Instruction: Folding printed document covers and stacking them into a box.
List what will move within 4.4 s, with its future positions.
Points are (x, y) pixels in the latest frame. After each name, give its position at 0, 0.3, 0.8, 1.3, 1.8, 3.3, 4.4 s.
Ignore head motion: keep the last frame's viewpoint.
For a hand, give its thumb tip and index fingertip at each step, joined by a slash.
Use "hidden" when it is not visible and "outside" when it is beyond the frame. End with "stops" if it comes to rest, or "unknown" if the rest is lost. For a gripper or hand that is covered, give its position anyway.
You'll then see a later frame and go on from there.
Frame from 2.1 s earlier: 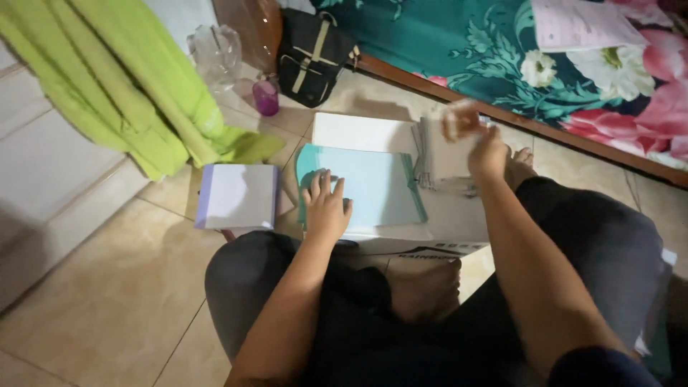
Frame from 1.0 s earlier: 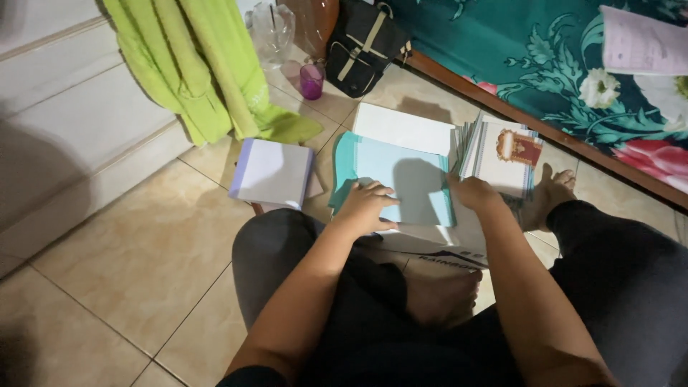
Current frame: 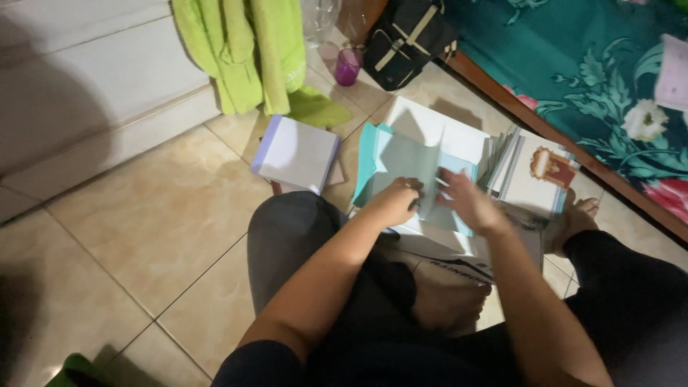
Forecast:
teal and cream printed cover: (406, 172) (399, 176) (401, 163) (417, 171) (451, 177) (417, 167) (571, 179)
left hand: (423, 207)/(424, 200) (399, 165)/(401, 149) (406, 181)/(408, 159) (398, 175)/(386, 145) (411, 169)/(407, 167) (409, 188)/(411, 164) (392, 177)/(372, 153)
right hand: (468, 164)/(440, 164) (398, 204)/(414, 181) (413, 156)/(422, 135) (412, 220)/(424, 206) (434, 190)/(456, 184) (411, 235)/(421, 203) (541, 193)/(561, 192)

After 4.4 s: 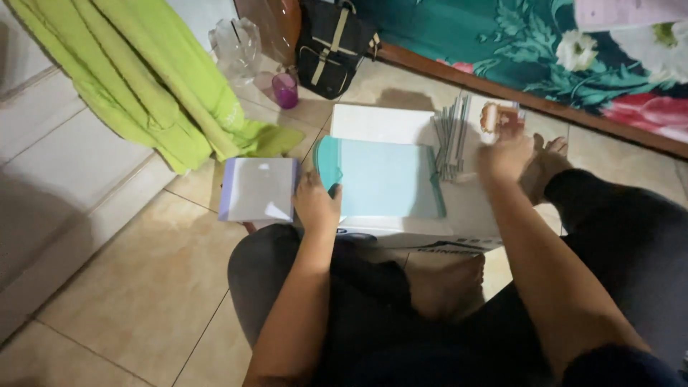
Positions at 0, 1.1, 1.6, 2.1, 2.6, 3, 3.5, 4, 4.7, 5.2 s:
teal and cream printed cover: (492, 134) (473, 133) stops
teal and cream printed cover: (381, 178) (368, 179) (371, 180) (367, 147) (369, 174) (346, 184) (339, 177) (357, 180) (339, 193) (344, 189)
left hand: (339, 188)/(312, 173) (343, 194)/(311, 174) (345, 197)/(328, 177) (316, 171)/(315, 168) (375, 201)/(369, 183) (359, 182)/(350, 160) (351, 182)/(348, 162) (350, 190)/(350, 164) (337, 175)/(340, 174) (353, 192)/(351, 171)
right hand: (482, 151)/(499, 144) (408, 196)/(425, 185) (404, 195)/(422, 185) (405, 170)/(426, 158) (420, 152)/(418, 158) (383, 220)/(368, 191) (370, 187)/(366, 160) (376, 188)/(391, 172) (358, 224)/(362, 203) (359, 204)/(365, 177)

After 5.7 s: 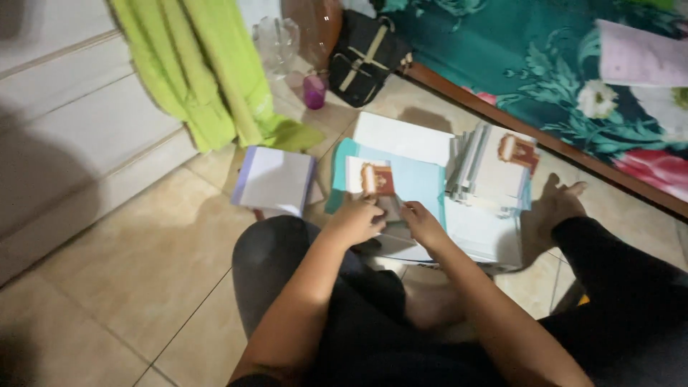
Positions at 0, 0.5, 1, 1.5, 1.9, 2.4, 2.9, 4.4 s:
teal and cream printed cover: (371, 188) (501, 161) (507, 165) stops
teal and cream printed cover: (415, 187) (415, 187) (415, 187) (415, 187) (415, 187) (407, 190) (404, 189) (356, 191)
left hand: (382, 227)/(383, 216) (375, 202)/(375, 185) (344, 195)/(329, 180) (348, 199)/(330, 179) (354, 201)/(337, 174) (356, 207)/(341, 164) (400, 218)/(399, 203) (393, 241)/(378, 199)
right hand: (400, 210)/(403, 206) (513, 189)/(525, 179) (431, 223)/(447, 216) (431, 223)/(448, 212) (431, 226)/(448, 212) (447, 218)/(456, 207) (444, 213)/(447, 200) (390, 201)/(403, 195)

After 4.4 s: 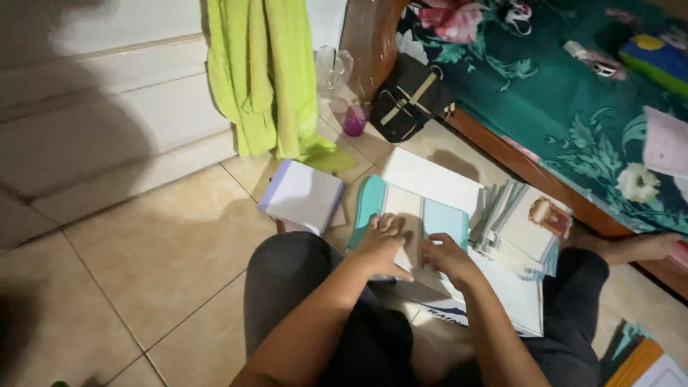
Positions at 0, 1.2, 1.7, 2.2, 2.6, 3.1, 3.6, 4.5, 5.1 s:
teal and cream printed cover: (398, 224) (406, 223) (411, 222) (380, 215) (375, 219) (424, 238) (543, 237) (545, 231) (545, 231)
teal and cream printed cover: (443, 224) (443, 224) (443, 224) (443, 224) (443, 224) (443, 224) (443, 224) (459, 230) (481, 232)
left hand: (416, 281)/(408, 235) (416, 272)/(414, 236) (396, 252)/(399, 231) (386, 219)/(385, 197) (377, 215)/(370, 193) (403, 227)/(404, 222) outside (385, 221)/(365, 204) (402, 239)/(392, 211)
right hand: (418, 241)/(431, 238) (427, 230)/(444, 231) (441, 213)/(429, 225) (396, 234)/(394, 218) (385, 269)/(396, 235) (439, 268)/(451, 250) (558, 256)/(565, 250) (445, 274)/(471, 266) (450, 270)/(477, 264)

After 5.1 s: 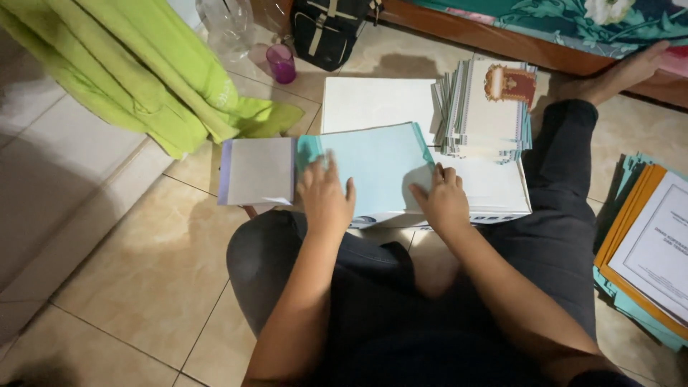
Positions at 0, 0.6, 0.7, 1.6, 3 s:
teal and cream printed cover: (368, 170) (339, 176) (338, 175) (312, 177) (328, 177)
left hand: (349, 180)/(326, 157) (349, 187)/(357, 177) (340, 172)/(334, 152) (334, 175)/(326, 153) (360, 192)/(358, 178)
right hand: (412, 188)/(437, 169) (375, 217)/(379, 184) (369, 224)/(372, 189) (377, 200)/(382, 181) (361, 163)/(372, 170)

